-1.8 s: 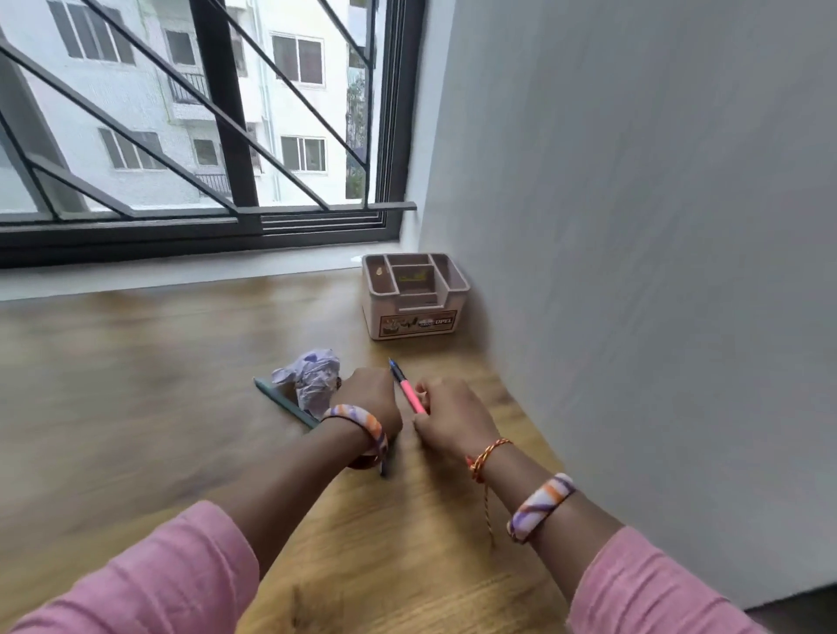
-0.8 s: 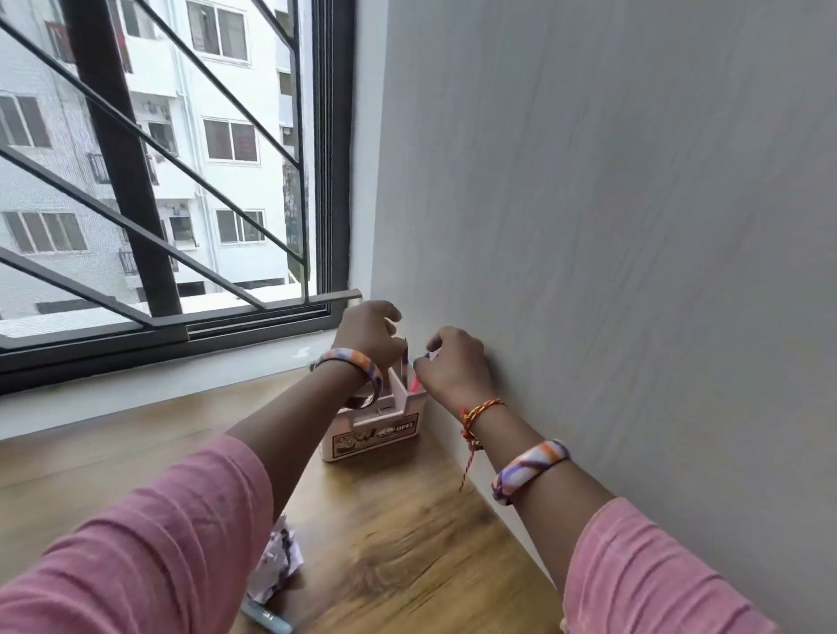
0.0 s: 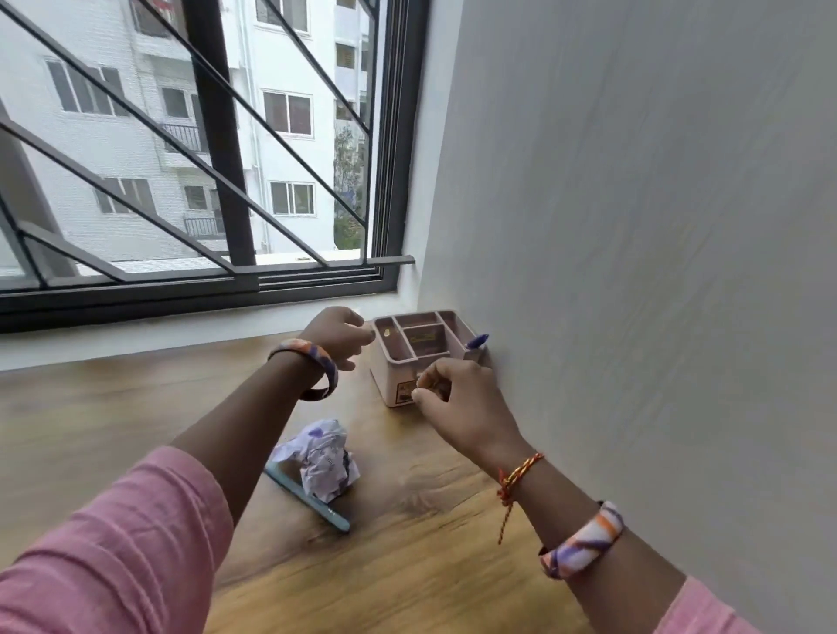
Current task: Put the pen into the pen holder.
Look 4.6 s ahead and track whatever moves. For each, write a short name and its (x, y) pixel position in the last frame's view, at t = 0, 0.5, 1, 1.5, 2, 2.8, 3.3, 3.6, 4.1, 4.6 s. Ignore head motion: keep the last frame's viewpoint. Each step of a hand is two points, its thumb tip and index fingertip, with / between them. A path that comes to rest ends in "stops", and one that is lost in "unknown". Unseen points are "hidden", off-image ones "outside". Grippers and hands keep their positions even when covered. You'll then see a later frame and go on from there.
teal pen: (307, 497) (233, 519) (160, 540) outside outside (487, 273) hidden hidden hidden hidden
clear pen with black cap and blue end: hidden outside outside outside outside (437, 274) hidden hidden hidden hidden
left hand: (371, 335)/(373, 329) (181, 438)/(187, 440) outside outside outside (434, 260)/(430, 266) (438, 284)/(436, 277) (325, 310)/(317, 308) outside unknown
right hand: (417, 387)/(413, 389) (256, 500)/(246, 486) (133, 482)/(88, 477) outside outside (491, 265)/(487, 251) (479, 284)/(466, 277) (367, 310)/(353, 301) outside unknown

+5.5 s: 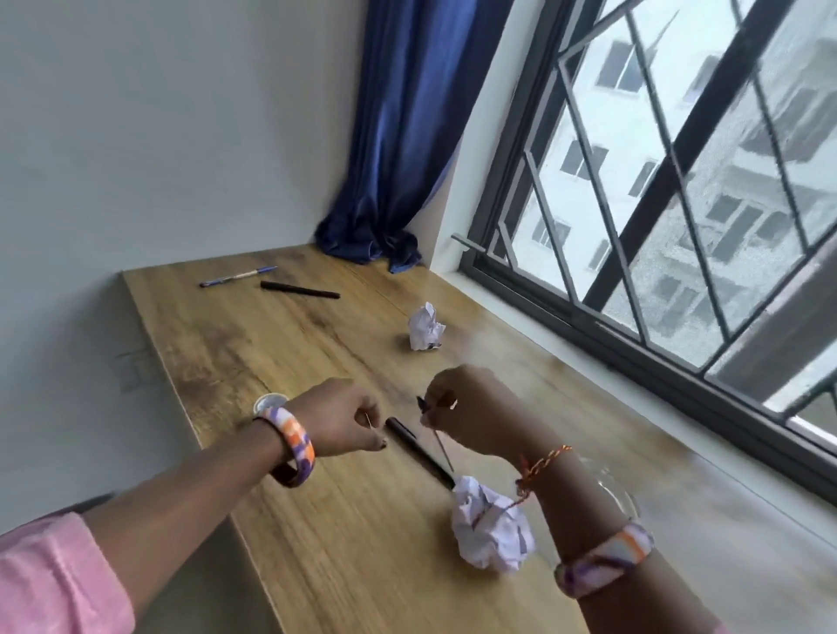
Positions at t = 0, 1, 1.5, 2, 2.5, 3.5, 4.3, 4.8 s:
clear pen with blue cap and blue end: (439, 441) (344, 338) (403, 359) outside outside hidden hidden hidden
blue and silver pen: (238, 276) (249, 267) (352, 255) (783, 573) hidden hidden hidden hidden
left hand: (389, 434)/(381, 425) (241, 265)/(237, 267) (356, 245)/(357, 246) (777, 560)/(791, 567) unknown
right hand: (429, 413)/(427, 411) (318, 261)/(313, 269) (384, 268)/(378, 282) outside unknown

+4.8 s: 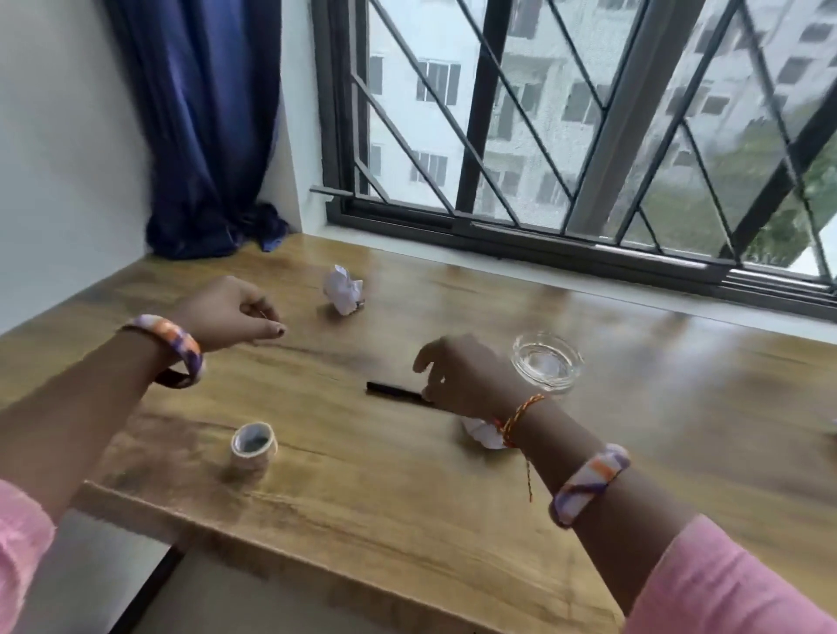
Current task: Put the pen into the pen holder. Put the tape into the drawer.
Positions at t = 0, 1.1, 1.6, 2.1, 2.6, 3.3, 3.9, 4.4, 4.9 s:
black pen: hidden (281, 231) (688, 339) outside outside outside outside outside hidden
black pen with clip cap: (403, 395) (404, 299) (763, 414) outside outside outside outside stops
left hand: (282, 331)/(280, 328) (311, 228)/(308, 231) (676, 370)/(680, 361) outside outside outside outside outside/(707, 618) outside
right hand: (428, 383)/(413, 365) (399, 238)/(392, 222) (822, 345)/(806, 318) outside outside outside outside outside/(801, 582) outside/(832, 617)

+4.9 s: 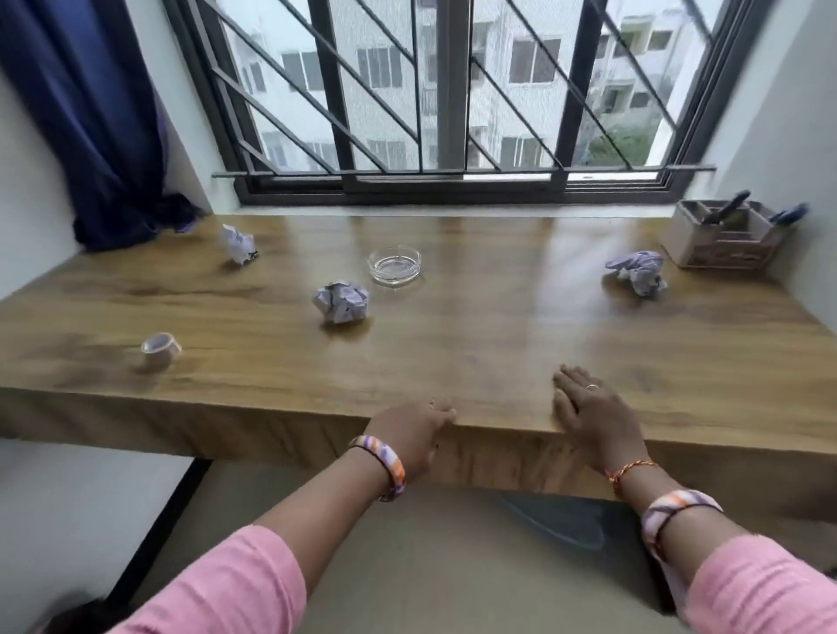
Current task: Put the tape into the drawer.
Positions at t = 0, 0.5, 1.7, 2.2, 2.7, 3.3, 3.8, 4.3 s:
clear glass ashtray: (395, 265) (395, 265) (395, 265) (395, 265) (395, 265) (268, 217) outside outside
left hand: (432, 432)/(459, 398) (221, 408)/(242, 381) (163, 345)/(168, 338) (189, 299)/(186, 290) (360, 243)/(349, 240) (241, 197)/(246, 203) outside outside
right hand: (557, 396)/(555, 373) (331, 437)/(345, 405) (179, 357)/(180, 351) (226, 322)/(226, 318) (426, 256)/(415, 245) (277, 204)/(281, 187) (25, 290)/(2, 277) (3, 293)/outside

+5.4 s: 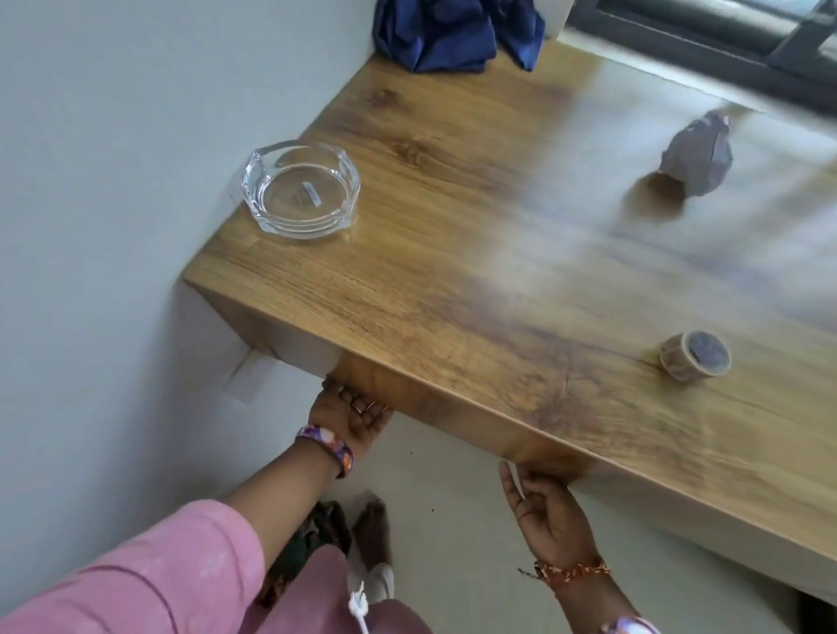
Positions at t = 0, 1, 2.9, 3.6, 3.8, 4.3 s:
small roll of tape: (694, 356) (694, 356) (694, 356) (694, 356) (689, 362) outside
wooden drawer: (484, 425) (523, 582) outside outside stops
left hand: (341, 372)/(373, 370) (353, 594)/(228, 527) outside (682, 586)/(674, 552) (719, 431)/(711, 360) outside
right hand: (514, 488)/(516, 454) outside outside outside outside outside

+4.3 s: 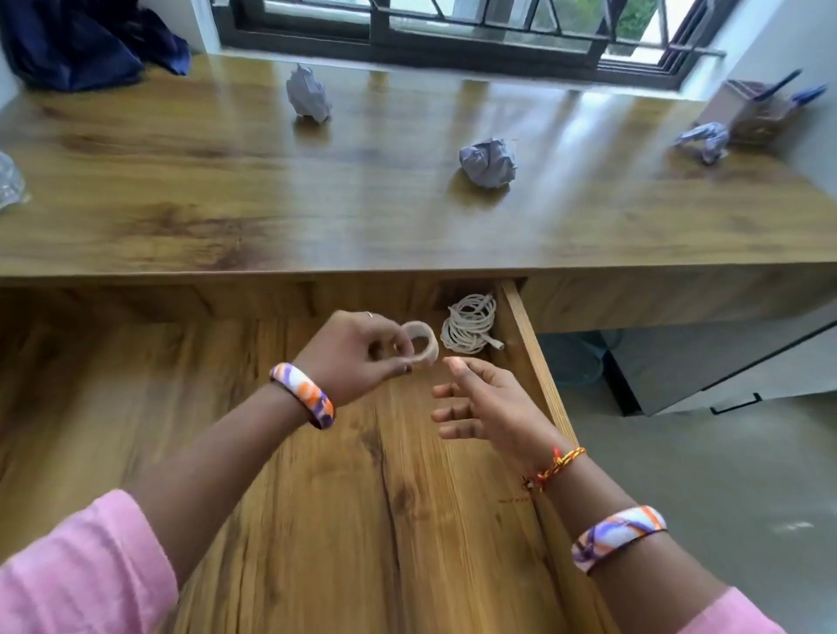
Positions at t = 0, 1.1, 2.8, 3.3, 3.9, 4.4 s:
small roll of tape: (417, 344) hidden outside hidden hidden hidden
wooden drawer: (268, 503) (268, 503) (259, 511) (235, 474) (260, 385) (269, 341)
left hand: (411, 367)/(407, 356) outside outside outside/(404, 605) (404, 452)/(405, 359) (398, 354)/(370, 288)
right hand: (445, 363)/(432, 366) outside outside outside/(498, 584) (427, 439)/(437, 358) (411, 339)/(425, 252)

